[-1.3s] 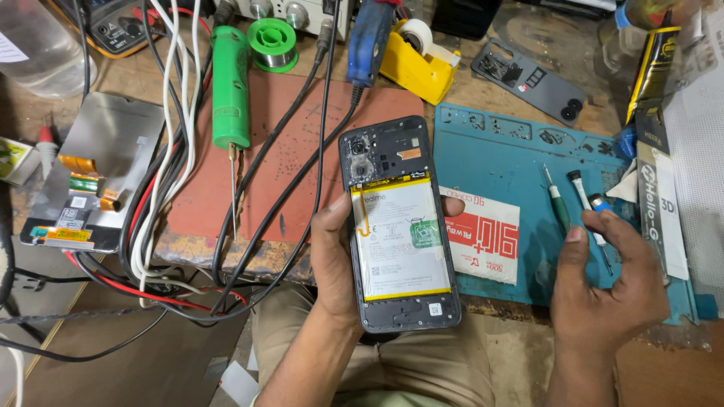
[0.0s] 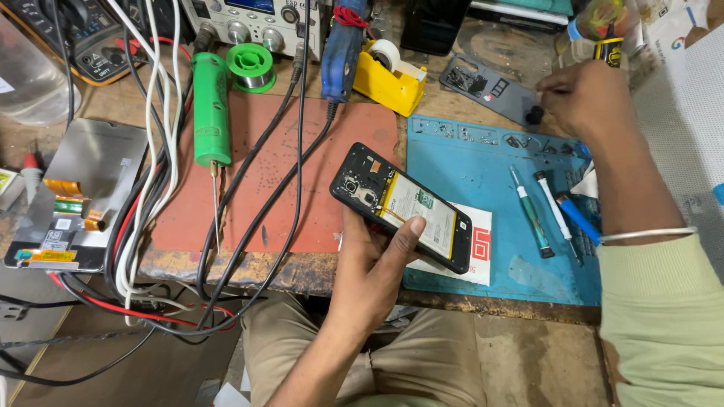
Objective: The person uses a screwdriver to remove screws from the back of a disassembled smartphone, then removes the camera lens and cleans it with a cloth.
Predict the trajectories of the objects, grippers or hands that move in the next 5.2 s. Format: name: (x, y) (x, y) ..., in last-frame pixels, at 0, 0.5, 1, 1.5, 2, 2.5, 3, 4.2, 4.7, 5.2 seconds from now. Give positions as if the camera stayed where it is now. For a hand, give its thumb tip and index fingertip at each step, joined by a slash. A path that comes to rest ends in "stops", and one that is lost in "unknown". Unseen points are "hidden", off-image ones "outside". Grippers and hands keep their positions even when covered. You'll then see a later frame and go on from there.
opened black smartphone: (400, 208) (407, 214) (399, 188) (398, 201) stops
black camera lens cover: (535, 114) (539, 115) (509, 200) (477, 254) (463, 318) (423, 300) (407, 281) (404, 278) (402, 278) (408, 277)
small white cloth: (587, 183) (587, 183) (587, 183) (587, 183) (587, 183) (589, 185) (662, 151) (446, 287) (428, 311) (433, 289)
green precision screwdriver: (531, 215) (531, 215) (531, 215) (531, 215) (531, 215) (531, 215) (531, 215) (624, 294) (471, 320) (557, 347)
left hand: (417, 221)/(390, 188) (417, 232)/(355, 177) (408, 210)/(310, 168) (382, 203)/(330, 187) (440, 314)/(449, 300) (405, 309)/(413, 288) (398, 298)/(394, 263) (396, 294)/(404, 283) (399, 297)/(401, 275) (413, 293)/(409, 279)
right hand: (537, 98)/(543, 84) (533, 124)/(549, 102) (518, 208)/(522, 180) (472, 269)/(496, 246) (450, 333)/(471, 297) (594, 207)/(596, 188) (690, 165)/(676, 159) (633, 279)/(620, 272) (445, 310)/(451, 289) (560, 326)/(526, 298)

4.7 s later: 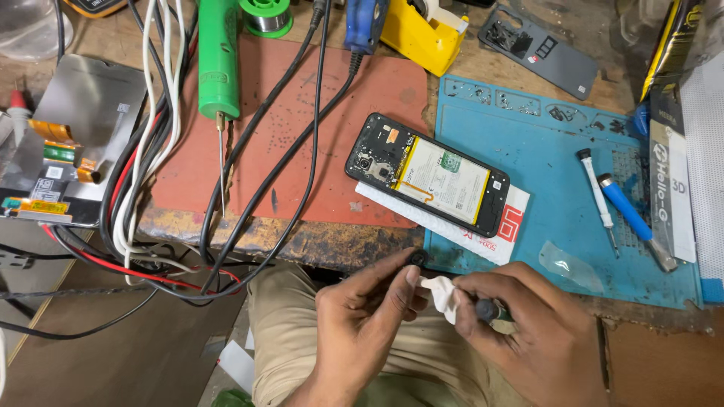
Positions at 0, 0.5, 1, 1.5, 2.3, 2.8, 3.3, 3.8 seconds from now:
small white cloth: (441, 295) (448, 272) (443, 263) (443, 269) stops
green precision screwdriver: (486, 309) (583, 347) (507, 324) (513, 323) (516, 324) (519, 321) (511, 319) (517, 306)
left hand: (410, 278)/(414, 254) (426, 275)/(422, 260) (424, 278)/(418, 258) (420, 282)/(415, 259) (420, 285)/(415, 260) (420, 286)/(415, 261) (418, 282)/(412, 258) (403, 282)/(399, 260)
right hand: (459, 295)/(468, 275) (590, 325)/(552, 291) (477, 302)/(477, 287) (480, 310)/(479, 293) (483, 306)/(482, 292) (487, 304)/(483, 293) (470, 301)/(476, 286) (487, 290)/(499, 282)

